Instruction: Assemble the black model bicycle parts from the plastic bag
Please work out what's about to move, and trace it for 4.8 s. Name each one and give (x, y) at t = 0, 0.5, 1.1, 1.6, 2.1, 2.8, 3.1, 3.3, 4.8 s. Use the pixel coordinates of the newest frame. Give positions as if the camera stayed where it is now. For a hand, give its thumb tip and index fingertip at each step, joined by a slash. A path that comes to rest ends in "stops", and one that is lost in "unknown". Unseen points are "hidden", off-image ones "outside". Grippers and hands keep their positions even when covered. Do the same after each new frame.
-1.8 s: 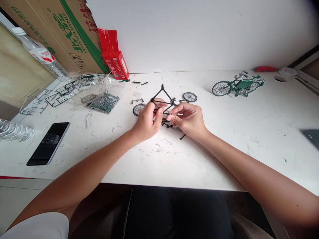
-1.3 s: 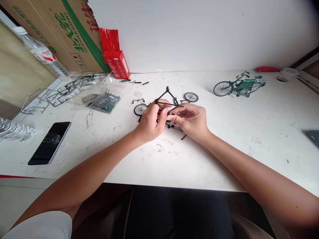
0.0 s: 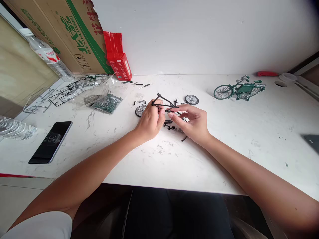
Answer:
black model bicycle frame: (164, 102) (165, 103) (166, 105) (150, 89) (125, 81) (124, 79) (126, 79) (128, 78) (164, 99)
small pedal crank: (140, 102) (140, 102) (140, 102) (140, 102) (140, 102) (140, 100) (140, 100) (140, 99) (166, 107)
left hand: (165, 112)/(166, 108) (165, 113)/(167, 108) (166, 114)/(168, 110) (155, 102)/(154, 97) (138, 89)/(134, 90) (132, 88)/(131, 88) (133, 89)/(133, 89) (135, 89)/(135, 89) (166, 108)/(166, 106)
right hand: (170, 115)/(171, 111) (170, 115)/(170, 112) (169, 117)/(169, 115) (172, 110)/(170, 107) (171, 109)/(168, 109) (139, 101)/(138, 103) (139, 100)/(140, 102) (145, 98)/(146, 100) (170, 104)/(169, 107)

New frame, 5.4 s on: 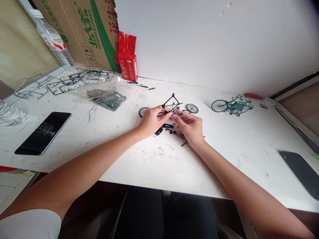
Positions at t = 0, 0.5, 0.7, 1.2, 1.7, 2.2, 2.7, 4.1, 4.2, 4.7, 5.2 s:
black model bicycle frame: (171, 105) (170, 106) (170, 107) (170, 108) (171, 109) (171, 110) (168, 121) (165, 113) (165, 113) (165, 112) (170, 106)
right hand: (173, 114)/(172, 116) (174, 116)/(173, 110) (174, 116)/(174, 109) (175, 117)/(174, 110) (174, 118)/(173, 112) (174, 119)/(172, 113) (173, 120)/(171, 111) (171, 120)/(169, 114) (171, 120)/(169, 114) (171, 120)/(169, 113) (182, 111)/(173, 114)

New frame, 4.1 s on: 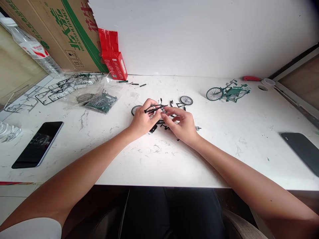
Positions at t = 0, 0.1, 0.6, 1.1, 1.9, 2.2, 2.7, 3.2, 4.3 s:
black model bicycle frame: (156, 109) (156, 109) (155, 108) (160, 101) (158, 108) (157, 108) (157, 109) stops
left hand: (160, 110)/(157, 109) (160, 110)/(157, 109) (161, 110)/(158, 108) (159, 109)/(161, 109) (164, 119)/(163, 105) (165, 120)/(163, 105) (166, 119)/(163, 104) (168, 120)/(163, 106) (165, 119)/(163, 104)
right hand: (162, 115)/(160, 110) (162, 115)/(160, 109) (162, 115)/(161, 109) (171, 104)/(165, 109) (167, 108)/(165, 109) stops

